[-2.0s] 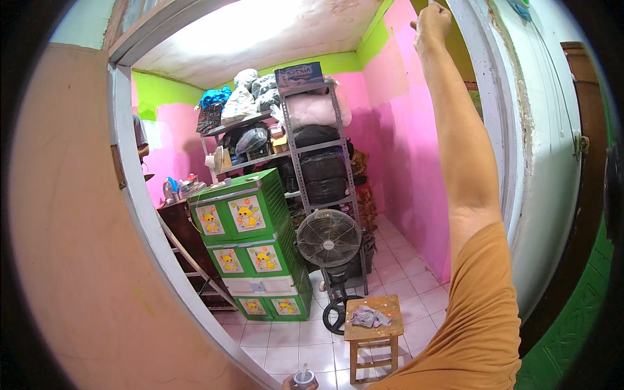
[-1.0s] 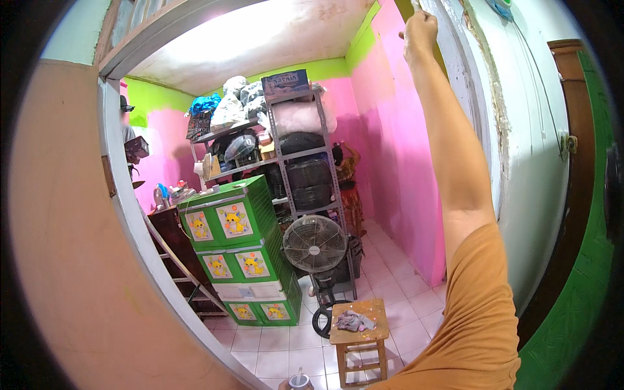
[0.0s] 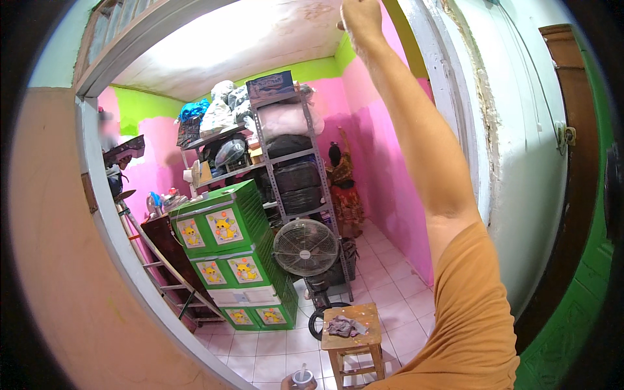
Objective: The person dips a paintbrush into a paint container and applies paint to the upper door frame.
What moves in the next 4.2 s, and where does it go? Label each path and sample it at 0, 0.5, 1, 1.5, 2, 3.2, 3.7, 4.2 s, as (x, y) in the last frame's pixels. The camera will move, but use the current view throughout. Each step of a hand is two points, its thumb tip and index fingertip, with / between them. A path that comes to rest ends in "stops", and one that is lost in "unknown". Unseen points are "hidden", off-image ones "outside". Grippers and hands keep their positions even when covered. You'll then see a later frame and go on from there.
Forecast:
small paint can: (303, 379) (304, 381) (301, 383) outside outside outside outside outside
paintbrush: hidden hidden (394, 1) (252, 17) (219, 20) (274, 5) (216, 33) (278, 9)
left hand: (311, 386)/(297, 376) (312, 388)/(298, 377) (310, 389)/(295, 379) outside/(285, 387) outside outside outside outside
right hand: outside outside outside (246, 21)/(251, 17) (215, 23)/(217, 19) (272, 13)/(277, 9) (210, 38)/(212, 34) (277, 15)/(279, 12)

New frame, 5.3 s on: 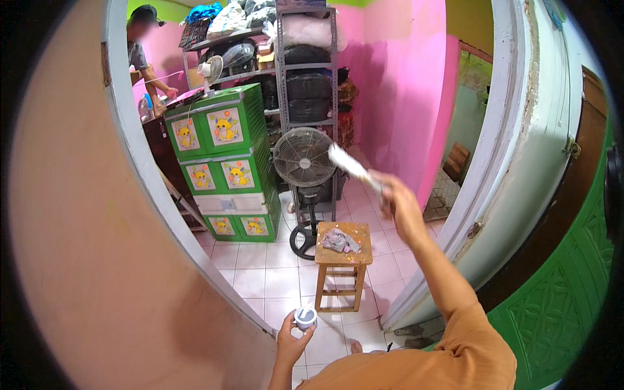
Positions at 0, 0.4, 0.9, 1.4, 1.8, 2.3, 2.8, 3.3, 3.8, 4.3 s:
small paint can: (305, 319) (320, 326) (368, 350) (387, 355) (390, 361) (387, 360) (385, 360) (369, 341) (324, 318) (273, 337)
paintbrush: (357, 170) (380, 274) (422, 315) (442, 348) (424, 364) (412, 367) (416, 344) (394, 323) (361, 269) (250, 46)
left hand: (314, 327)/(295, 311) (329, 338)/(307, 318) (375, 361)/(350, 338) (392, 367)/(372, 341) (394, 374)/(375, 345) unknown
right hand: (386, 192)/(371, 175) (397, 288)/(394, 276) (450, 313)/(442, 307) (465, 342)/(463, 334) (436, 365)/(435, 355) (416, 368)/(416, 364) (437, 329)/(433, 328) (424, 304)/(417, 307) (393, 265)/(382, 266) (293, 58)/(276, 56)

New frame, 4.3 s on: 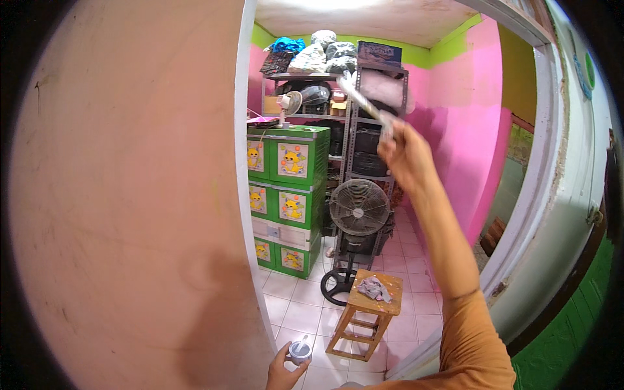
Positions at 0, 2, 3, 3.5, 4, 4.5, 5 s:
small paint can: (299, 352) (268, 338) (268, 337) (275, 335) stops
paintbrush: (365, 103) hidden hidden outside outside (423, 3) hidden
left hand: (310, 362)/(290, 342) (277, 346)/(256, 337) (279, 343)/(261, 331) (288, 341)/(269, 328) stops
right hand: (394, 123)/(382, 117) outside outside outside (403, 0)/outside (420, 4)/outside outside

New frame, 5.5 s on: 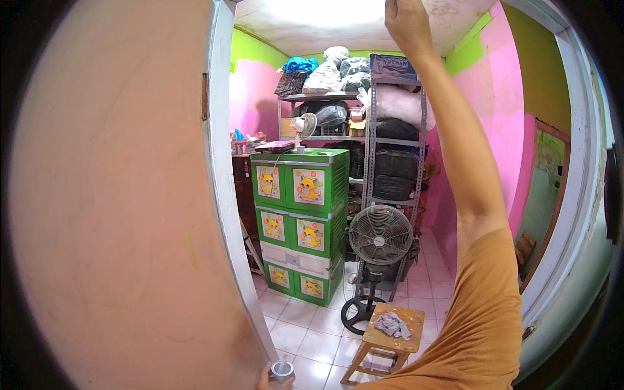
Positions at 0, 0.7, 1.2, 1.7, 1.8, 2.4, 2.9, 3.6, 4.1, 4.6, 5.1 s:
small paint can: (282, 372) (289, 370) (285, 371) (277, 372) (278, 370) (281, 366) (267, 370) (274, 369) (278, 371) (284, 381) (300, 374)
paintbrush: hidden hidden (351, 6) (365, 1) outside outside outside outside outside outside (420, 136)
left hand: (293, 380)/(274, 364) (297, 379)/(283, 362) (295, 380)/(278, 363) (288, 380)/(272, 366) (289, 378)/(272, 363) (290, 373)/(272, 357) (282, 377)/(260, 363) (285, 377)/(266, 361) (286, 380)/(271, 363) (289, 388)/(278, 371) (309, 385)/(291, 363)
right hand: outside outside (359, 19)/(357, 8) (368, 4)/outside (370, 8)/outside (369, 14)/(362, 1) (289, 4)/outside outside outside (492, 11)/(495, 6) (466, 146)/(454, 137)

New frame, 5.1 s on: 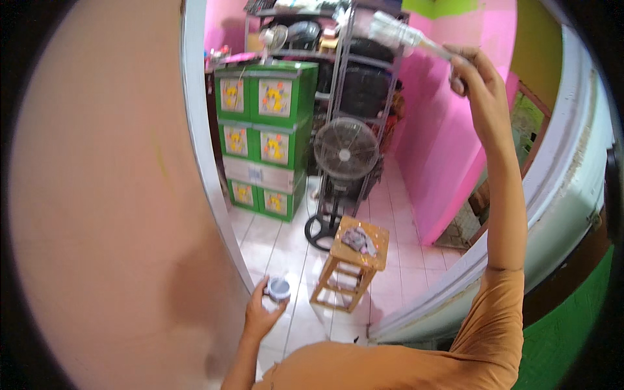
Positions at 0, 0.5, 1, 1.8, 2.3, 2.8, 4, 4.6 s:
small paint can: (278, 290) (319, 264) (330, 267) (330, 270) (332, 258) (323, 260) (265, 285) (261, 284)
paintbrush: (414, 40) (358, 237) (347, 251) (358, 253) (364, 245) (414, 96) hidden hidden
left hand: (288, 301)/(268, 277) (323, 280)/(310, 253) (332, 283)/(325, 255) (335, 284)/(324, 259) (338, 274)/(323, 249) (329, 274)/(316, 252) (276, 291)/(256, 276) (274, 290)/(256, 275)
right hand: (460, 59)/(449, 50) (387, 237)/(378, 226) (371, 256)/(365, 250) (377, 243)/(373, 246) (389, 238)/(384, 239) (440, 104)/(431, 101) unknown

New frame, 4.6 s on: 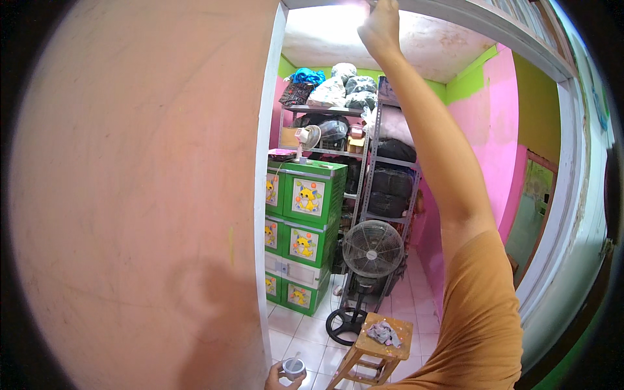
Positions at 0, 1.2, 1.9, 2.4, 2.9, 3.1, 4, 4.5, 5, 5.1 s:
small paint can: (293, 370) (298, 373) (318, 372) (339, 370) (340, 373) (341, 364) (372, 353) (373, 353) (381, 340) (378, 343)
paintbrush: (372, 4) (428, 14) (487, 39) (558, 77) (550, 83) (513, 116) (386, 344) (401, 338) (408, 326) (418, 316)
left hand: (304, 376)/(288, 361) (307, 381)/(293, 366) (326, 379)/(314, 365) (347, 378)/(337, 364) (350, 381)/(338, 367) (346, 375)/(332, 358) (374, 366)/(365, 344) (375, 367)/(367, 344) (384, 355)/(374, 333) (381, 356)/(371, 335)
right hand: (371, 2)/outside (429, 17)/(433, 15) (487, 37)/(490, 35) (560, 87)/(560, 86) (555, 101)/(552, 100) (526, 132)/(520, 130) (396, 346)/(396, 337) (415, 329)/(414, 329) (434, 319)/(430, 324) (441, 310)/(437, 314)

